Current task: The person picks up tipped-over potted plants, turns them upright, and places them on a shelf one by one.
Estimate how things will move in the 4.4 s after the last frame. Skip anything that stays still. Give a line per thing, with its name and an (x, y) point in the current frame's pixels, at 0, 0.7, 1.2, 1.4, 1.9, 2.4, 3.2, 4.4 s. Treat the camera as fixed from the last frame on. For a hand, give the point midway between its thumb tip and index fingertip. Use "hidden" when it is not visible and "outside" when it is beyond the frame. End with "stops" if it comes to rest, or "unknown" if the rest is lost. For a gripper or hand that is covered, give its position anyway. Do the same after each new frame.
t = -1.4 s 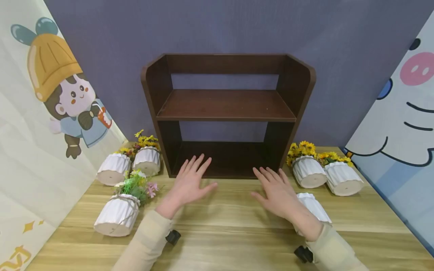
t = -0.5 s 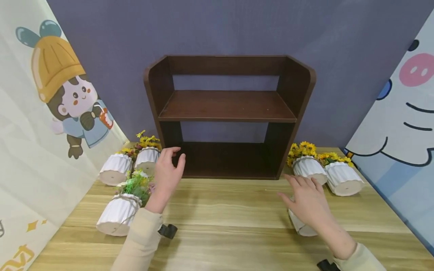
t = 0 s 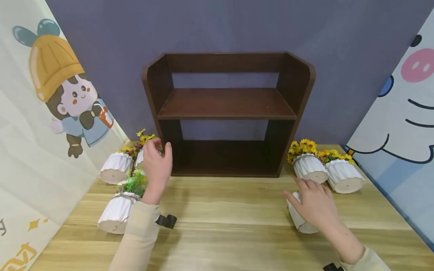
white ribbed pot with red succulent: (306, 213) (306, 213) (306, 213) (306, 213) (306, 211) (302, 210) (294, 195) (298, 199)
left hand: (164, 142) (163, 129) (164, 128) (162, 126) (163, 129) stops
right hand: (293, 186) (298, 189) (305, 190) (305, 190) (305, 190) (300, 193) (295, 185) (308, 196)

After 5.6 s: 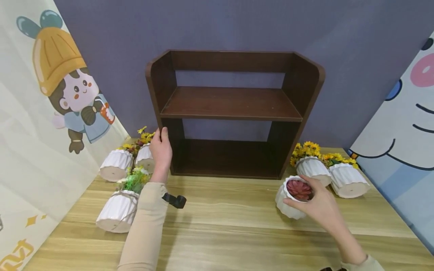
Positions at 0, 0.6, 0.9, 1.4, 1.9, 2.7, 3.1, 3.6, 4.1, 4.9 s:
white ribbed pot with red succulent: (294, 197) (282, 177) (273, 168) (262, 159) (248, 147) (223, 114) (214, 103) (209, 99) (207, 97) (193, 95)
right hand: (297, 187) (282, 166) (274, 156) (262, 146) (247, 132) (220, 94) (210, 84) (205, 81) (202, 79) (189, 76)

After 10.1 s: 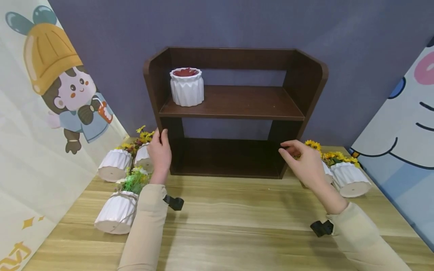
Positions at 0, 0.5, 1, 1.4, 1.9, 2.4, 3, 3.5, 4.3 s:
right hand: (284, 148) (297, 161) (310, 162) (310, 161) (308, 163) (314, 166) (325, 173) (326, 178) (327, 183)

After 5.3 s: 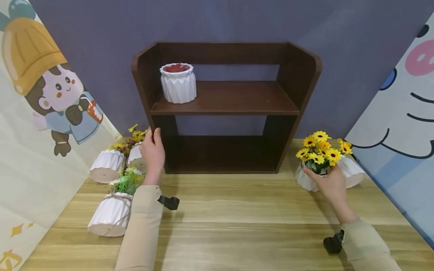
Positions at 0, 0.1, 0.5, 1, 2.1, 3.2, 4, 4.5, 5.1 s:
white pot with yellow daisies: (314, 166) (314, 166) (314, 166) (316, 167) (314, 158) (282, 129) (260, 101) (244, 84) (230, 80)
right hand: (321, 163) (321, 163) (320, 163) (322, 166) (321, 160) (285, 127) (263, 95) (247, 77) (229, 75)

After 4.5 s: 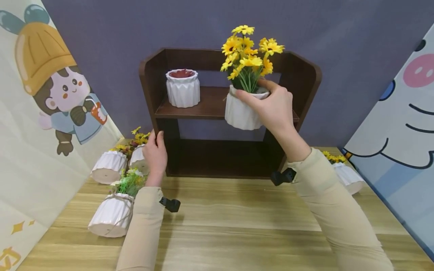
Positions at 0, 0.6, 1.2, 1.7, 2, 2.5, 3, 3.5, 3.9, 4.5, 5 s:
white pot with yellow daisies: (248, 90) (233, 85) (225, 81) (221, 78) stops
right hand: (250, 83) (232, 81) (223, 78) (222, 72) (221, 72) (223, 73) (227, 76) (230, 83) (233, 91) (245, 105) (264, 119)

